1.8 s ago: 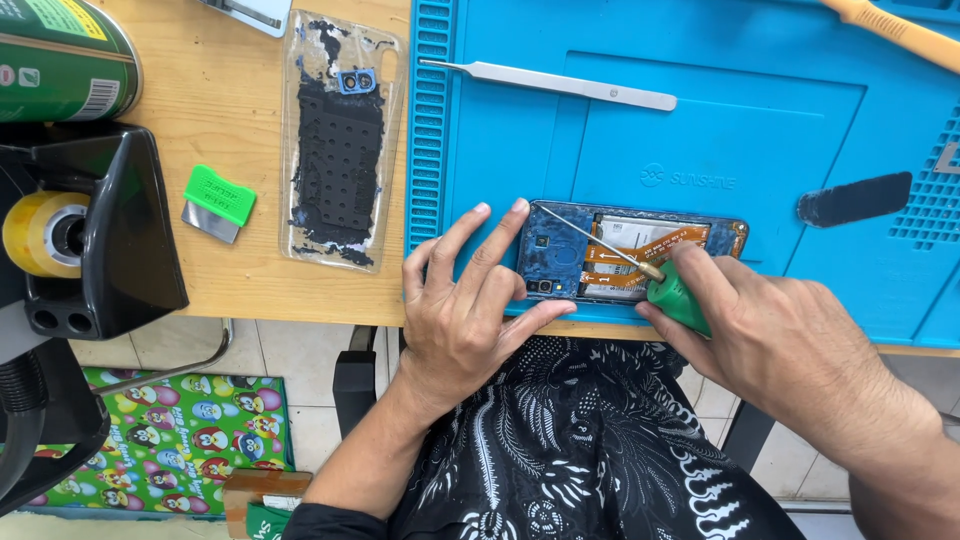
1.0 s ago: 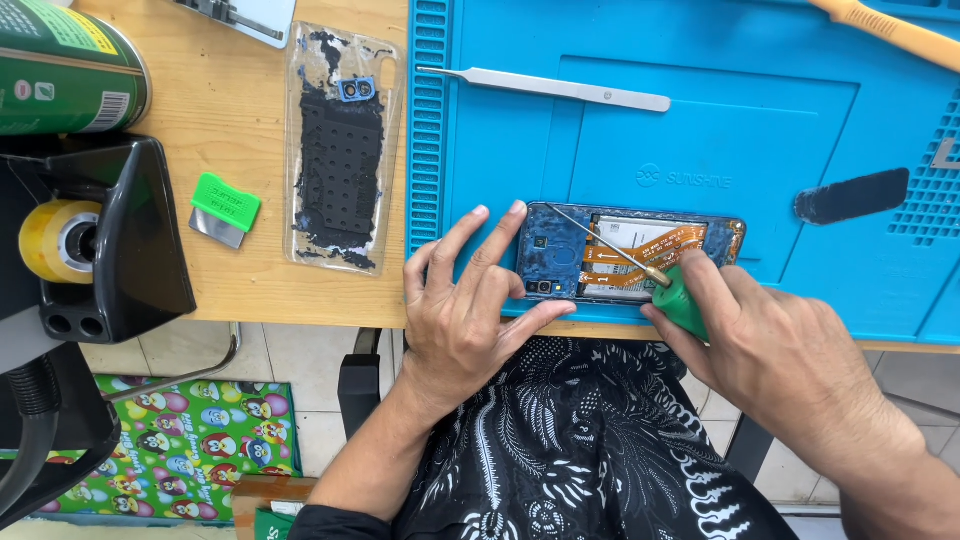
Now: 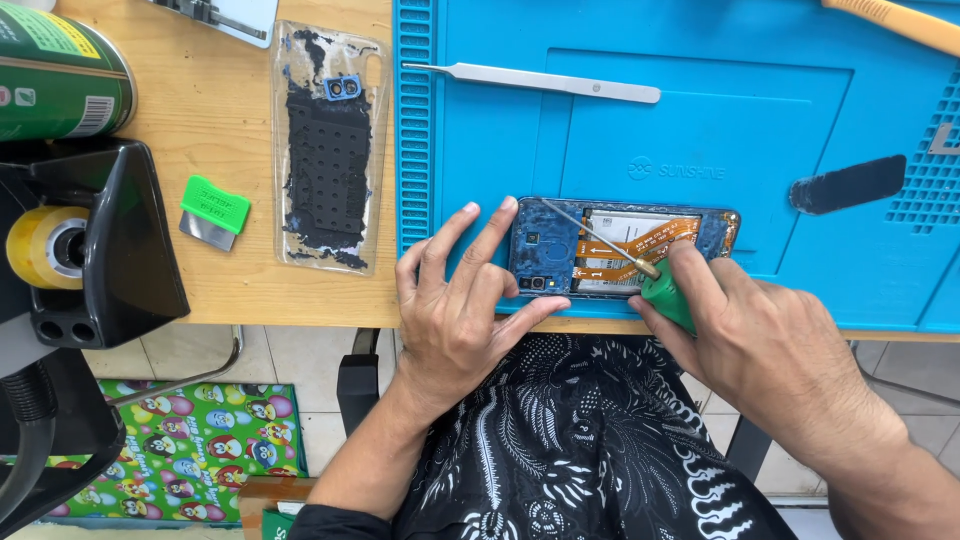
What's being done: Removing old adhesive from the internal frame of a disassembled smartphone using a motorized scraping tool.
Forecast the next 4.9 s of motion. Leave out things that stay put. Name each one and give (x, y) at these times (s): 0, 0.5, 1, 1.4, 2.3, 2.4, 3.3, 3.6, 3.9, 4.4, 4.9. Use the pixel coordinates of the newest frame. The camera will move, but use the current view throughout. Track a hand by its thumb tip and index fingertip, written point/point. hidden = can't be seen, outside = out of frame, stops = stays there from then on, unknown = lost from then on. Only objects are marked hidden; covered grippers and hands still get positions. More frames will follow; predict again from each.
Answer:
green motorized scraping tool: (666, 291) (663, 294) (664, 293) (671, 299) (678, 316) (676, 314) (673, 308) (672, 306) (669, 302) (666, 303) (688, 309)
left hand: (571, 296)/(504, 303) (571, 295)/(503, 303) (573, 295)/(505, 304) (571, 296)/(506, 302) (573, 295)/(505, 301) (572, 297)/(505, 301) (572, 295)/(505, 299) (573, 295)/(506, 301) (572, 295)/(507, 301) (572, 293)/(508, 300) (576, 313)/(520, 279)
right hand: (636, 308)/(688, 282) (635, 311)/(676, 266) (634, 306)/(684, 281) (643, 312)/(681, 267) (645, 325)/(688, 283) (645, 325)/(689, 286) (642, 316)/(682, 266) (642, 316)/(683, 270) (640, 313)/(683, 272) (638, 316)/(679, 275) (654, 328)/(683, 265)

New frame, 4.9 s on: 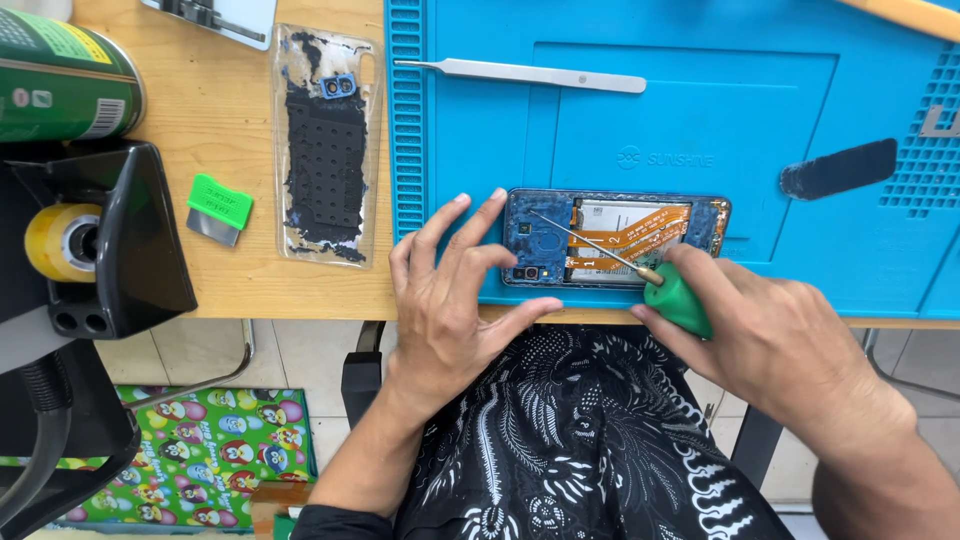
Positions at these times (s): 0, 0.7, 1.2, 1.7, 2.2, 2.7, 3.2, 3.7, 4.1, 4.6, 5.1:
green motorized scraping tool: (677, 299) (610, 440) (654, 427) (588, 456) (700, 395) (734, 406) (562, 407) (551, 402) stops
opened blue smartphone: (615, 240) (608, 245) (608, 245) (608, 245) (603, 255) (648, 230) (664, 208) stops
left hand: (563, 302)/(507, 269) outside/(474, 482) (352, 314)/(358, 321) (365, 277)/(369, 276) (558, 343)/(574, 259) (611, 284)/(652, 203) (558, 360)/(536, 287) (550, 351)/(565, 286) (547, 354)/(570, 290) stops
right hand: (643, 318)/(670, 255) (583, 470)/(586, 414) (631, 433)/(632, 393) (625, 448)/(579, 406) (747, 377)/(681, 338) (783, 390)/(719, 345) (580, 365)/(528, 367) (565, 368)/(524, 400) (569, 371)/(519, 376) (561, 371)/(522, 412) (560, 373)/(527, 413)

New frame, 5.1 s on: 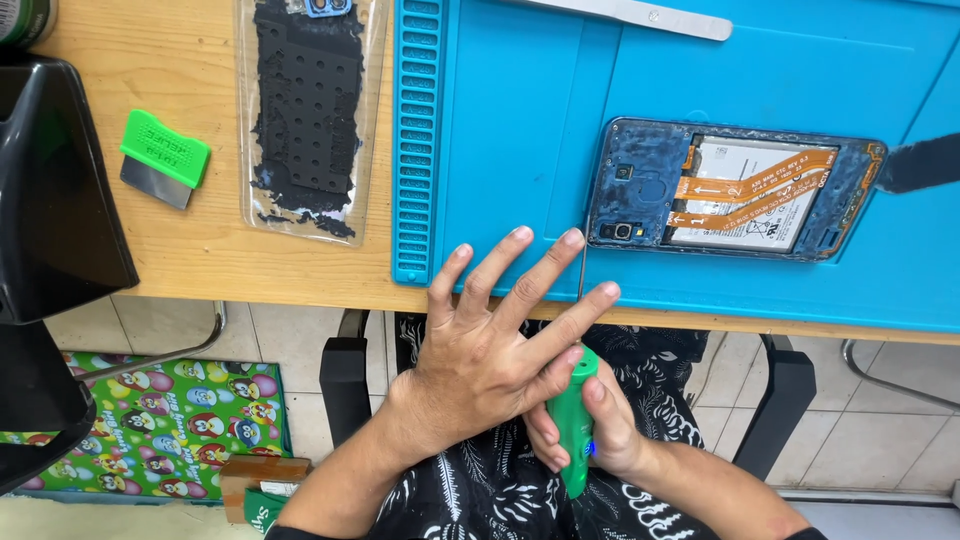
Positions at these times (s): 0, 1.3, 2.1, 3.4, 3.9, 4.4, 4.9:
green motorized scraping tool: (571, 411) (833, 280) (872, 267) (838, 251) (822, 252) (823, 248) (834, 267)
opened blue smartphone: (737, 189) (551, 213) (601, 244) (651, 214) stops
left hand: (586, 354)/(617, 286) (588, 168)/(482, 66) (522, 120)/(686, 110) (683, 289)/(654, 125) (670, 270)/(649, 125) (663, 264)/(648, 127) (661, 267)/(654, 128)
right hand: (589, 381)/(541, 421) (779, 309)/(846, 245) (803, 285)/(880, 221) (779, 266)/(850, 212) (769, 258)/(841, 220) (772, 258)/(840, 206) (780, 285)/(847, 228)

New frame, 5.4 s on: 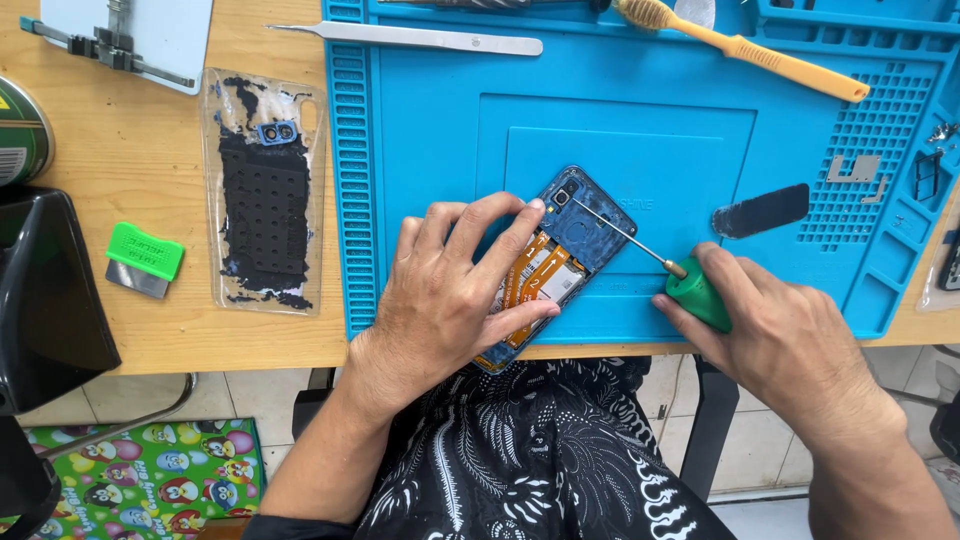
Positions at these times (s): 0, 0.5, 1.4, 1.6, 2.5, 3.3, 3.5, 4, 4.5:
green motorized scraping tool: (698, 293) (708, 293) (734, 287) (733, 285) (725, 313) stops
opened blue smartphone: (540, 270) (540, 271) (571, 282) (576, 283) (527, 265) stops
left hand: (563, 310)/(536, 203) (560, 308)/(535, 204) (502, 225)/(536, 257) (502, 228)/(540, 260) (519, 306)/(528, 203) (529, 304)/(514, 201) stops
right hand: (662, 313)/(701, 264) (670, 312)/(707, 261) (690, 304)/(717, 250) (692, 306)/(716, 249) (690, 334)/(732, 283) (686, 326)/(717, 281) (686, 324)/(725, 289) (685, 325)/(723, 289) (692, 332)/(717, 290)

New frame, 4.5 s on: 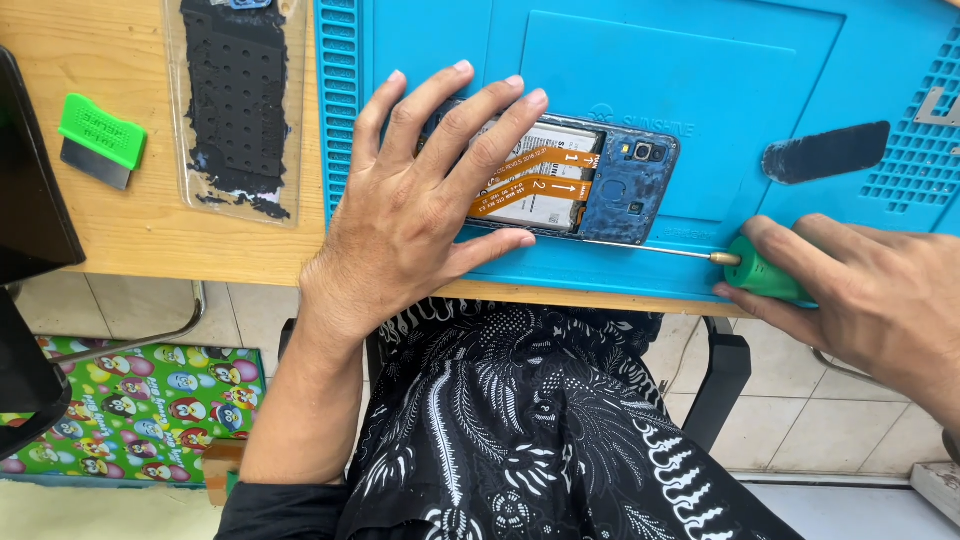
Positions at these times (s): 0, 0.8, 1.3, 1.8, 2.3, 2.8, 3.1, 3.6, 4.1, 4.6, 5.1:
green motorized scraping tool: (761, 272) (757, 273) (757, 274) (762, 274) (758, 276) (761, 275) (742, 269) (772, 276) (814, 282) (827, 267) (854, 263)
opened blue smartphone: (542, 175) (544, 175) (543, 176) (543, 178) (543, 178) (545, 177) (547, 178) (548, 181) (563, 184) stops
left hand: (544, 237)/(535, 101) (542, 238)/(535, 101) (544, 239)/(534, 101) (539, 241)/(532, 105) (543, 238)/(533, 103) (545, 241)/(534, 102) (545, 241)/(538, 104) (545, 245)/(540, 113) (556, 269)/(612, 246) (486, 335)/(477, 327) (248, 336)/(244, 389)
right hand: (723, 289)/(760, 244) (721, 290)/(765, 244) (721, 288)/(767, 242) (724, 286)/(771, 250) (720, 287)/(768, 242) (723, 288)/(769, 246) (706, 290)/(757, 243) (730, 298)/(758, 247) (768, 313)/(802, 250) (777, 298)/(820, 240) (807, 282)/(858, 233)

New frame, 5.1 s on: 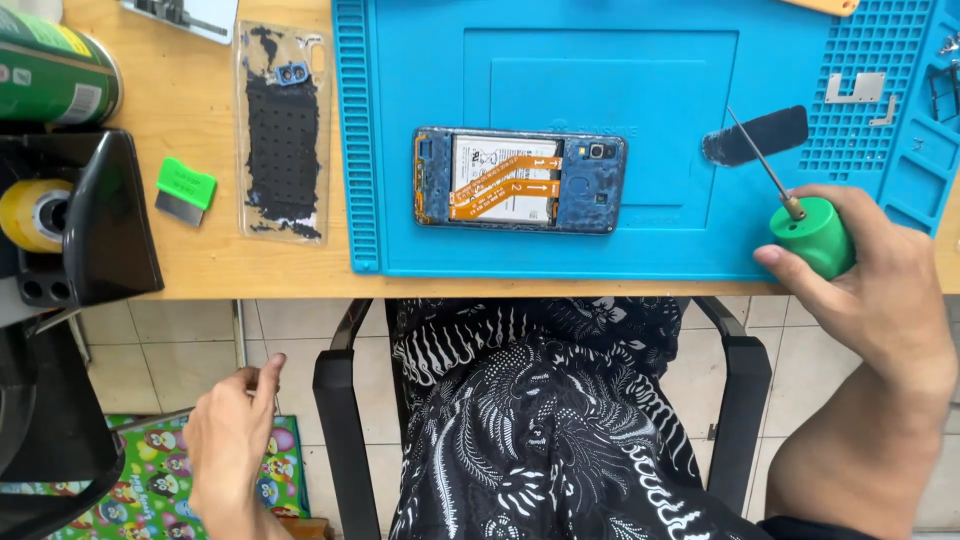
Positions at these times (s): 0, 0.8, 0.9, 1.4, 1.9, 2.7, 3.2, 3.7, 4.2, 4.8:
green motorized scraping tool: (811, 235) (784, 237) (788, 233) (778, 234) (609, 64) (634, 61) stops
flat silver scalpel tool: hidden outside outside outside outside (733, 273) (720, 183) (703, 159) stops
left hand: (274, 355)/(270, 409) (522, 233)/(496, 134) (520, 234)/(497, 136) (511, 245)/(492, 146) (428, 92)/(433, 45) (575, 235)/(588, 211) (539, 221)/(504, 139) (540, 216)/(505, 145) stops
right hand: (763, 253)/(798, 202) (736, 248)/(773, 194) (740, 242)/(774, 189) (730, 246)/(768, 189) (566, 86)/(564, 13) (687, 250)/(643, 213) (646, 161)/(636, 156) (642, 161)/(637, 155) (642, 159)/(638, 150) (647, 152)/(640, 156)

